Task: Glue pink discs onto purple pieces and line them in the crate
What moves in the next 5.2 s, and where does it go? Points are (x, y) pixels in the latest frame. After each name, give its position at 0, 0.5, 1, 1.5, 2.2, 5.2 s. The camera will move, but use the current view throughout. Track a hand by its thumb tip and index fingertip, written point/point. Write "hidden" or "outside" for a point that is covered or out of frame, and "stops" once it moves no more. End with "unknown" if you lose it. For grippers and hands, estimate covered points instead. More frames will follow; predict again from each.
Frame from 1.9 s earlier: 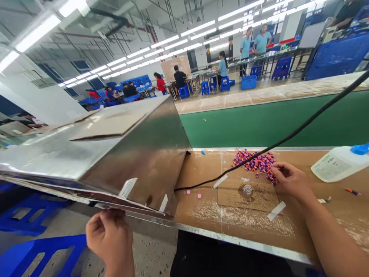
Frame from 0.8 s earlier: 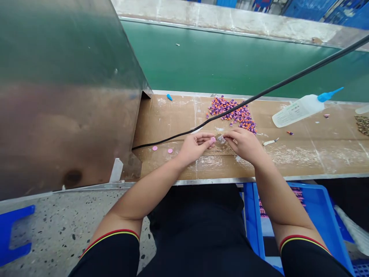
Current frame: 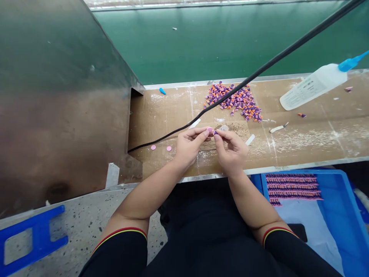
small pink disc: (209, 130) (211, 131) (213, 133) (214, 131) (233, 132) hidden
small purple and orange piece: (215, 133) (214, 133) (215, 133) (215, 132) (237, 131) hidden
right hand: (216, 135)/(213, 132) (215, 134)/(210, 132) (216, 134)/(211, 132) (216, 135)/(212, 133) (237, 134)/(233, 131) (290, 123)/(283, 122)

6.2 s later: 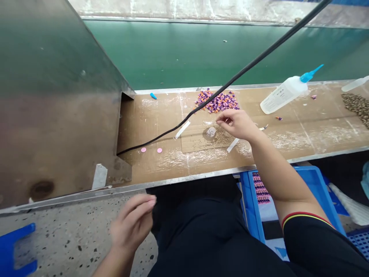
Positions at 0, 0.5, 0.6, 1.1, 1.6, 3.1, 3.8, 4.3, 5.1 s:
small pink disc: hidden (180, 161) (182, 159) (189, 153) (199, 154) (197, 158) (200, 158) (202, 156) (243, 147)
small purple and orange piece: hidden (211, 129) (212, 131) (199, 155) (202, 156) (198, 160) (201, 160) (203, 158) (245, 147)
right hand: (219, 122)/(216, 124) (214, 131)/(210, 133) (214, 131)/(211, 133) (203, 156)/(200, 157) (204, 158)/(201, 156) (201, 162)/(197, 161) (203, 162)/(199, 162) (207, 160)/(202, 159) (248, 149)/(244, 145)

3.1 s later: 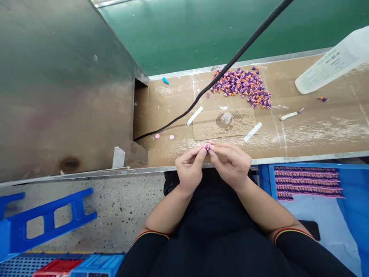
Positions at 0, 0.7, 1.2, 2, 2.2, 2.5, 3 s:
small pink disc: (206, 146) (209, 146) (211, 144) (264, 136) (263, 138) (260, 141) hidden
small purple and orange piece: (208, 148) (210, 148) (213, 147) (266, 136) (265, 138) (264, 139) (343, 170)
left hand: (205, 149)/(205, 145) (207, 153)/(209, 146) (207, 153)/(210, 143) (201, 147)/(206, 140) (203, 145)/(208, 142) (204, 145)/(208, 144) (214, 147)/(219, 146)
right hand: (210, 150)/(205, 148) (212, 151)/(207, 150) (217, 148)/(212, 147) (271, 138)/(265, 134) (260, 138)/(264, 141) (253, 142)/(262, 141) (344, 165)/(341, 167)

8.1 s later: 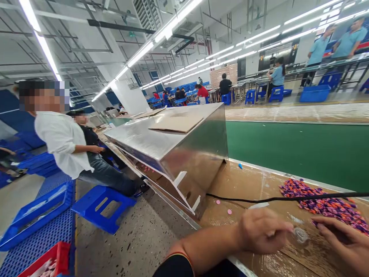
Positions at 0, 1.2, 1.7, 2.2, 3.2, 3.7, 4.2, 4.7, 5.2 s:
small pink disc: hidden (266, 191) (272, 198) (275, 201) (281, 207) (286, 208) (289, 210) (287, 214) (288, 214)
small purple and orange piece: (315, 223) (317, 225) (302, 229) (293, 222) (283, 210) (288, 212) (290, 213) (290, 217) (290, 217)
left hand: (284, 236)/(294, 231) (266, 190)/(267, 195) (271, 195)/(273, 199) (275, 199)/(275, 202) (281, 209)/(281, 210) (283, 215)/(289, 212) (284, 220)/(296, 216) (289, 218)/(289, 216) (288, 218)/(290, 219)
right hand: (312, 223)/(311, 220) (312, 222)/(314, 227) (305, 231)/(300, 232) (295, 223)/(292, 220) (284, 213)/(280, 209) (289, 217)/(285, 210) (295, 219)/(287, 213) (294, 221)/(284, 212) (295, 222)/(285, 215)

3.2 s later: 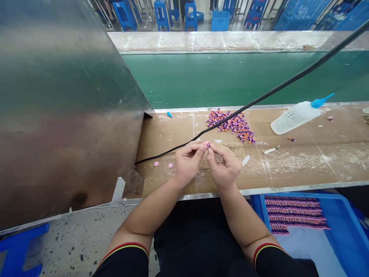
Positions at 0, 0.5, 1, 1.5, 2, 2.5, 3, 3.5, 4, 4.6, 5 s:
small purple and orange piece: (209, 146) (213, 146) (214, 146) (215, 149) (215, 149) (217, 148) (214, 149) (226, 150) (220, 149) (213, 147) (212, 147)
left hand: (208, 146)/(208, 146) (210, 150)/(214, 145) (211, 153)/(219, 146) (214, 150)/(214, 148) (213, 151)/(214, 150) (216, 152)/(215, 148) (213, 151)/(210, 151) (204, 144)/(202, 141) (207, 145)/(204, 142) (209, 147)/(207, 146) (209, 148)/(208, 146)
right hand: (210, 148)/(207, 147) (214, 149)/(211, 146) (218, 149)/(213, 147) (218, 151)/(210, 148) (218, 151)/(211, 150) (220, 151)/(212, 147) (216, 152)/(211, 149) (229, 150)/(224, 150) (222, 148)/(220, 152) (214, 149)/(210, 146) (214, 148)/(210, 147)

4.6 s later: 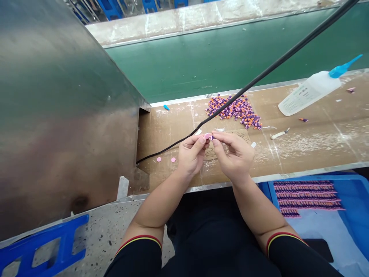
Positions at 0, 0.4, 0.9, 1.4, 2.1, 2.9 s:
small pink disc: (208, 136) (209, 137) (212, 137) (213, 137) (272, 139) hidden
small purple and orange piece: (212, 137) (211, 138) (213, 139) (214, 139) (276, 140) hidden
left hand: (208, 138)/(206, 137) (208, 139)/(207, 137) (211, 141)/(211, 139) (213, 142)/(213, 138) (217, 143)/(214, 133) (231, 146)/(227, 140)
right hand: (215, 139)/(209, 137) (215, 138)/(210, 138) (215, 140)/(209, 141) (216, 140)/(211, 140) (274, 143)/(271, 139) (307, 216)/(301, 212)

